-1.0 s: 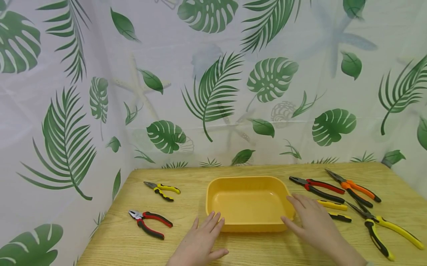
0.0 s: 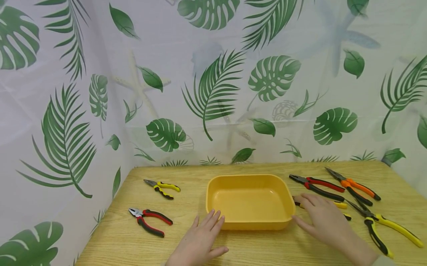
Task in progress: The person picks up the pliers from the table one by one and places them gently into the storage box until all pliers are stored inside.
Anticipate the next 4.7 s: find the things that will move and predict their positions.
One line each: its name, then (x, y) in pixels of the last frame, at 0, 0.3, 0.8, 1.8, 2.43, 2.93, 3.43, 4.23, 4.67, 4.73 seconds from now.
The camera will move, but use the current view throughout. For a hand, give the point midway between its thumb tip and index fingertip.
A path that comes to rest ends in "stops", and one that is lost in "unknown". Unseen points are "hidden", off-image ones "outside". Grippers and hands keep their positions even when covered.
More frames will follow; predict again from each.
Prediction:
yellow and black combination pliers: (336, 205) (336, 205) (336, 205) (336, 205) (336, 205) (336, 205) (336, 205) (336, 205) (306, 205) (306, 205)
right hand: (292, 201) (298, 201) (302, 202) (301, 198) (302, 197) stops

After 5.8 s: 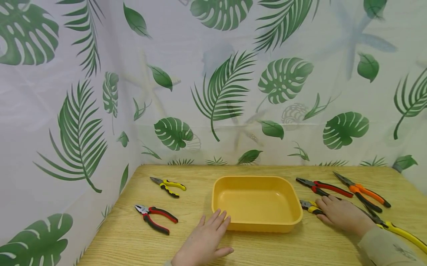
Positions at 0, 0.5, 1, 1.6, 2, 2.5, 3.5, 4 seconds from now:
yellow and black combination pliers: (316, 209) (317, 210) (320, 210) (324, 206) (327, 200) (323, 199) (282, 202) (271, 205)
right hand: (316, 207) (317, 206) (319, 205) (324, 202) (329, 197) (324, 196) (285, 195) (273, 198)

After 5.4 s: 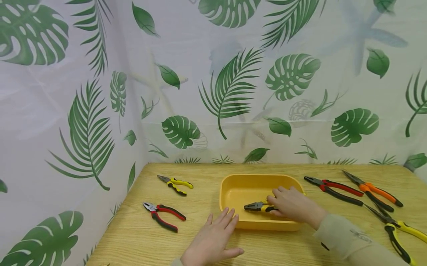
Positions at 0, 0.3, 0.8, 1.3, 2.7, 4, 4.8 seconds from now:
yellow and black combination pliers: (269, 208) (267, 209) (261, 210) (260, 211) stops
right hand: (274, 203) (272, 204) (267, 205) stops

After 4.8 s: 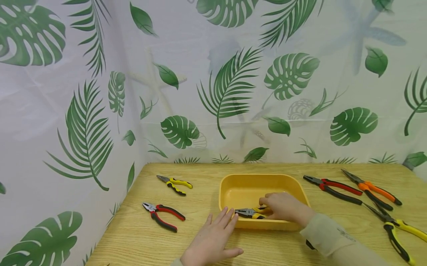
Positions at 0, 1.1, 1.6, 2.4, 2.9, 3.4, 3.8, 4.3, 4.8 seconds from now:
right hand: (265, 207) (262, 195) (260, 193) unknown

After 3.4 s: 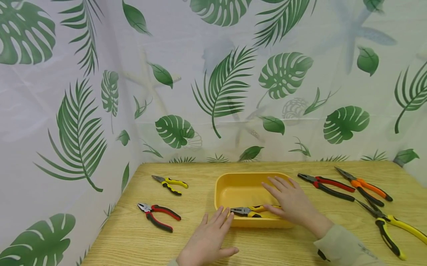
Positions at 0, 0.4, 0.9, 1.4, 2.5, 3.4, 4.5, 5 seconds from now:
right hand: (265, 189) (268, 189) (274, 188) unknown

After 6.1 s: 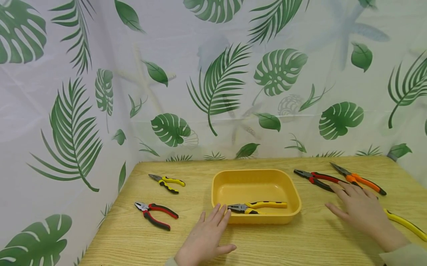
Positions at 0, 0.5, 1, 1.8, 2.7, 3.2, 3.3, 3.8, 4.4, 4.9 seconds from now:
large yellow and black long-nose pliers: (391, 216) (391, 216) (391, 216) (391, 216) (382, 218) (378, 218) (377, 218) (378, 219) (379, 219) (376, 215)
right hand: (324, 190) (331, 191) (339, 191) (356, 197) unknown

